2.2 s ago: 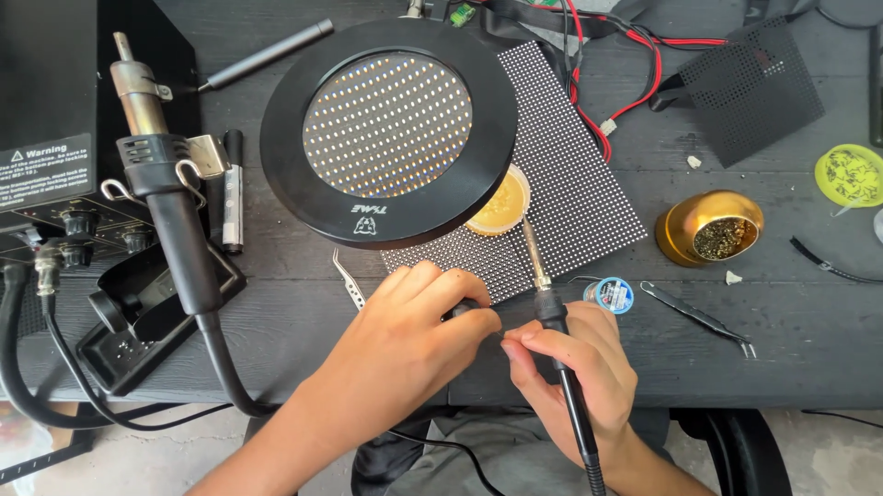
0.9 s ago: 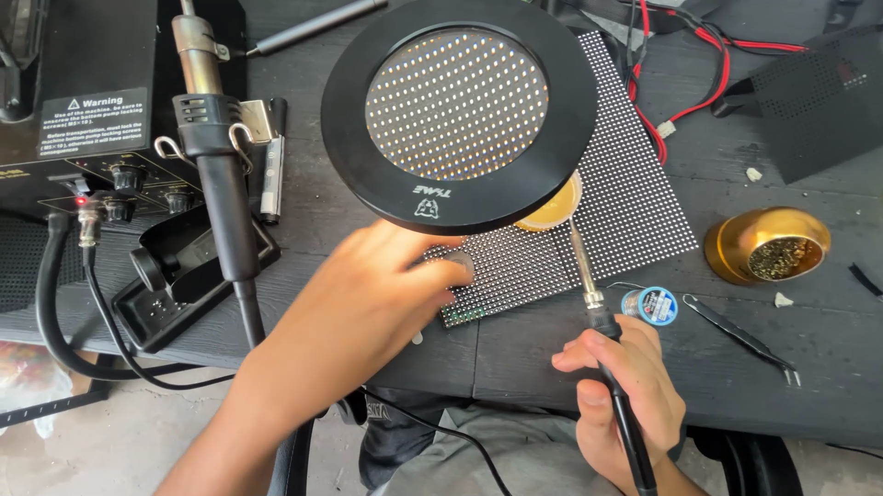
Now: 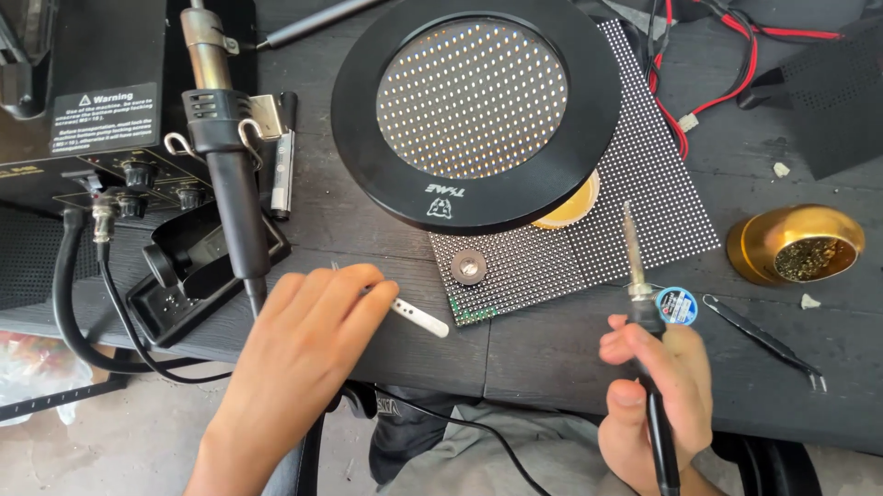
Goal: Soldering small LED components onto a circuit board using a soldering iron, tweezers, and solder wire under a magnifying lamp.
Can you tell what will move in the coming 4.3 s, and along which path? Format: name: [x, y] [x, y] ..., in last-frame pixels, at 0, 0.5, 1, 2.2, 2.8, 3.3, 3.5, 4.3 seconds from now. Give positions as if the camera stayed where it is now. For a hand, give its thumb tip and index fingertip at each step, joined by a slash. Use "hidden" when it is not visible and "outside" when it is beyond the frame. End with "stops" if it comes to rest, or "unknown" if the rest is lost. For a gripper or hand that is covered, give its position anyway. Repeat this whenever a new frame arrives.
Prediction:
black-handled soldering iron: [647, 338] [629, 333] [613, 324] [612, 329] [614, 336] [608, 334] stops
silver curved tweezers: [396, 304] [375, 284] [400, 260] hidden hidden [424, 278] [414, 269] [404, 267]
left hand: [353, 311]/[382, 298] [394, 298]/[417, 281] [414, 268]/[412, 252] [437, 286]/[431, 270] [434, 286]/[426, 270] [435, 287]/[423, 277] [431, 277]/[418, 275] [420, 276]/[408, 264]
right hand: [628, 390]/[627, 334] [608, 366]/[606, 347] [603, 358]/[602, 334] [603, 377]/[607, 346] [600, 371]/[610, 345] [596, 379]/[605, 347] [598, 380]/[604, 347] [595, 375]/[594, 344]

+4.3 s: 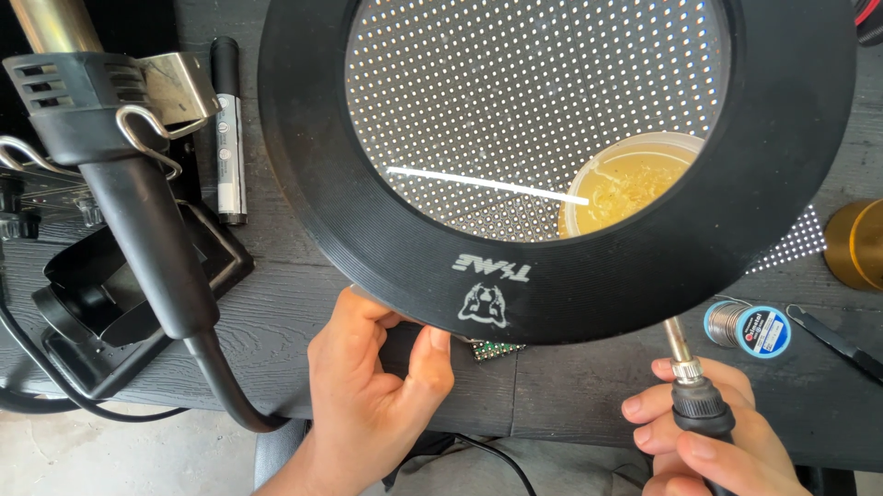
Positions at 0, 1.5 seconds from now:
black-handled soldering iron: [702, 413] [643, 463]
left hand: [435, 332]/[417, 317] [449, 344]/[413, 345]
right hand: [695, 479]/[693, 435] [650, 459]/[652, 488]

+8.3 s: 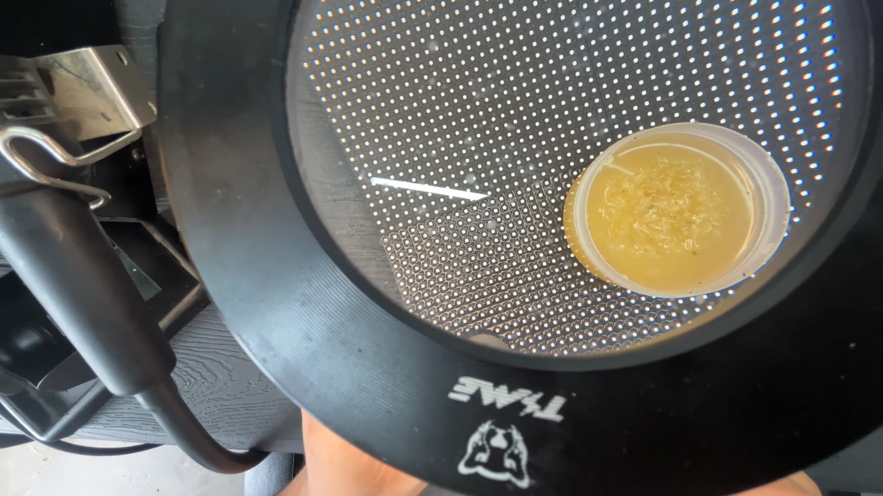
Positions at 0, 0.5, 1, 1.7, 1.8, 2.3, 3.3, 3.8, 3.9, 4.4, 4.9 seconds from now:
black-handled soldering iron: hidden hidden outside outside outside outside outside outside outside outside [317, 462]
silver curved tweezers: hidden hidden hidden [340, 340] [433, 311] [464, 338] [316, 320] stops
blue solder wire spool: hidden hidden [801, 359] [801, 359] [801, 359] [801, 359] [801, 359] [801, 359] [801, 359] [614, 448] [584, 445]

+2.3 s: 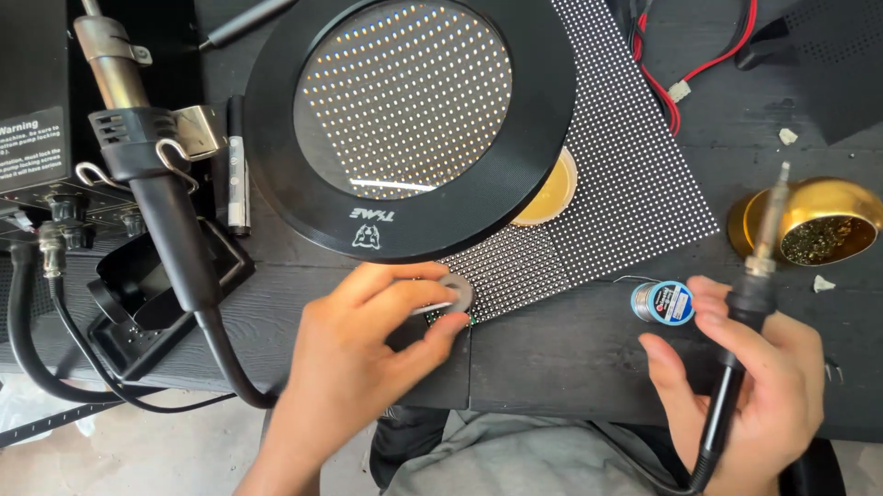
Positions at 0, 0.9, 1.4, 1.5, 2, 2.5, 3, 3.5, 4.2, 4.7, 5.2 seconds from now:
black-handled soldering iron: [745, 317] [757, 365] [457, 435] [352, 396] [312, 346] [310, 321] [311, 312] stops
silver curved tweezers: [430, 307] [323, 296] stops
blue solder wire spool: [662, 303] [662, 303] [662, 303] [662, 303] [535, 375] [523, 387] [520, 386] [523, 390] [521, 386] [540, 389] hidden
left hand: [457, 316]/[449, 303] [455, 356]/[452, 372] [432, 414]/[457, 414] [368, 373]/[387, 359] [278, 354]/[283, 336] [275, 317]/[287, 316] [278, 308]/[293, 310] [279, 301]/[290, 303] [277, 300]/[293, 303] stops
right hand: [647, 334]/[710, 320] [664, 443]/[719, 355] [643, 349]/[692, 314] [636, 323]/[666, 293] [488, 382]/[505, 352] [474, 374]/[503, 350] [470, 370]/[499, 348] [470, 368]/[503, 352] [470, 364]/[499, 348] [485, 365]/[516, 350] [490, 362]/[499, 354]

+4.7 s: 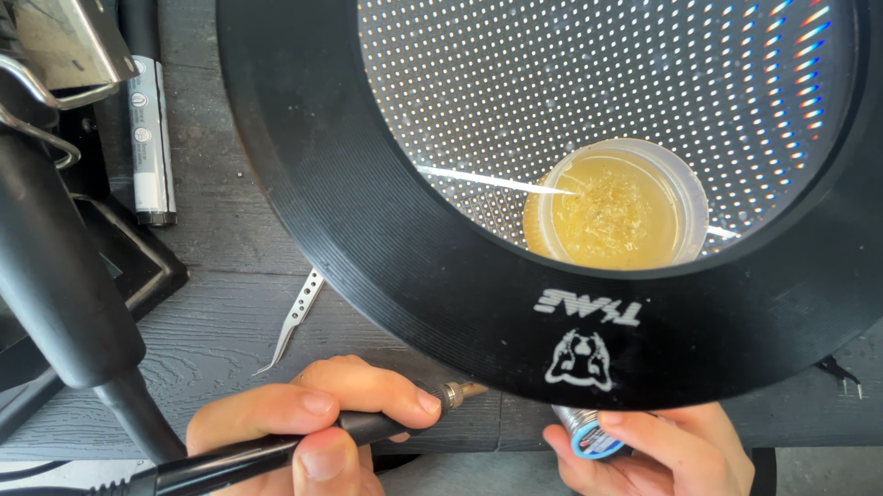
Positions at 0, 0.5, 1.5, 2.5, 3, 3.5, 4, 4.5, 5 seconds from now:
right hand: [548, 420]/[607, 413] [562, 422]/[578, 414] [554, 430]/[528, 384] stops

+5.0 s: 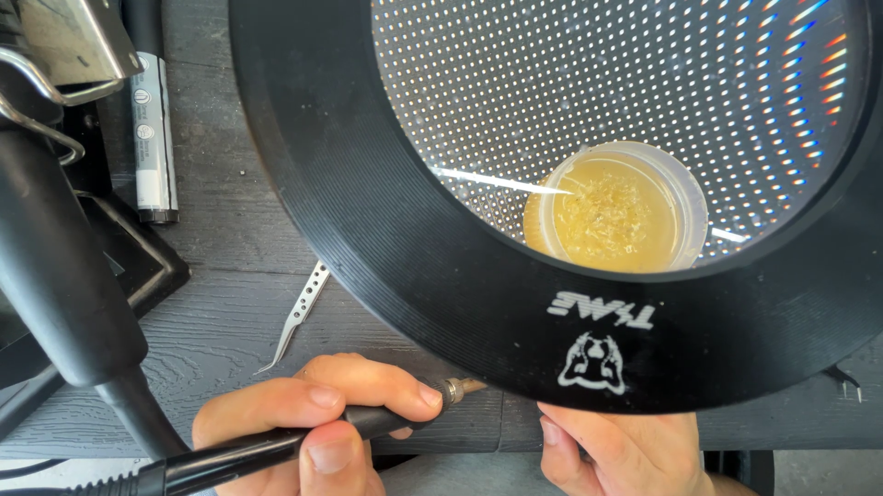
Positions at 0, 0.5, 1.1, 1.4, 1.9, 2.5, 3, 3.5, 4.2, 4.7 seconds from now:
right hand: [558, 424]/[535, 382] [556, 426]/[544, 397] [558, 427]/[544, 399] [555, 427]/[543, 396] [556, 426]/[544, 398] stops

